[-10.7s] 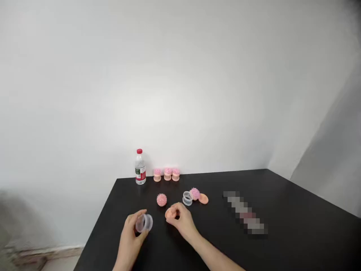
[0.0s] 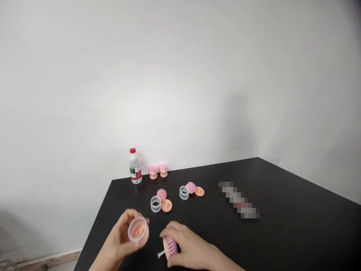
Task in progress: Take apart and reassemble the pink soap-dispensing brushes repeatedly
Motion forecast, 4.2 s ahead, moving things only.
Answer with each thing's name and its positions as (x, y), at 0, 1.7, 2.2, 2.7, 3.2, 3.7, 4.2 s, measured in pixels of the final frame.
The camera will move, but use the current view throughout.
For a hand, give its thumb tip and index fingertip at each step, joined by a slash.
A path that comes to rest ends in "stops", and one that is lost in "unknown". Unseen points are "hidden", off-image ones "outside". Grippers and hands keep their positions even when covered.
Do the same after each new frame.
pink bristle brush head: (170, 248) (204, 219) (206, 214) stops
clear plastic brush reservoir: (137, 229) hidden hidden hidden (159, 245) (159, 247) (188, 229)
peach round brush cap: (140, 233) hidden hidden hidden (168, 248) (173, 251) (226, 215)
right hand: (170, 267)/(158, 241) (205, 229)/(198, 211) (207, 224)/(200, 205) (190, 240)/(184, 216) (163, 269)/(163, 245) (179, 256)/(172, 258) (225, 221)/(224, 209)

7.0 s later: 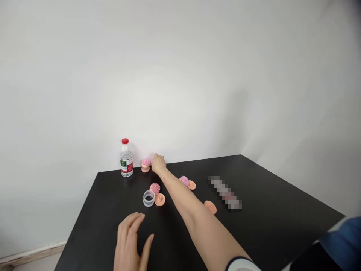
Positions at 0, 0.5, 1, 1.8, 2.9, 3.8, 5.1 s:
pink bristle brush head: (151, 179) (143, 210) (154, 229) (159, 237) (180, 223) hidden (178, 249)
clear plastic brush reservoir: (148, 185) (135, 220) (144, 236) (148, 242) outside (150, 245) (147, 228)
peach round brush cap: (147, 188) (132, 226) (139, 242) hidden outside (160, 249) (161, 225)
left hand: (146, 231)/(144, 216) (146, 227)/(134, 211) (151, 236)/(144, 236) (156, 245)/(148, 242) outside/(142, 268) (157, 262)/(154, 233) (147, 234)/(151, 218)
right hand: (148, 163)/(150, 158) (137, 221)/(141, 209) (150, 244)/(150, 228) (155, 255)/(150, 230) (175, 236)/(174, 218) outside/(157, 227) (164, 236)/(161, 222)

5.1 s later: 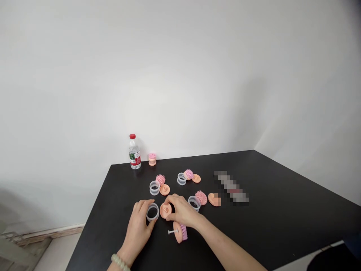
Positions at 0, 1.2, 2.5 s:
pink bristle brush head: (180, 232) (178, 226) (170, 213)
left hand: (153, 217)/(156, 204) (162, 214)/(162, 202) (157, 209)/(154, 200)
right hand: (168, 220)/(165, 208) (181, 246)/(176, 228) (171, 226)/(169, 209)

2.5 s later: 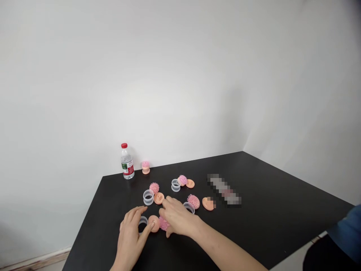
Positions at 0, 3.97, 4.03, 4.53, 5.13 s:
clear plastic brush reservoir: (143, 224) (137, 229) stops
pink bristle brush head: (146, 165) (183, 239) (177, 231) (117, 198) (117, 198)
clear plastic brush reservoir: (146, 169) outside outside (99, 226) (105, 228)
peach round brush cap: (146, 172) outside outside (101, 229) (115, 225)
left hand: (151, 220)/(148, 210) outside outside (107, 220)/(100, 216) (104, 228)/(102, 217)
right hand: (166, 237)/(164, 218) (180, 259)/(175, 229) (171, 244)/(168, 220) (108, 195)/(110, 187) (107, 225)/(108, 208)

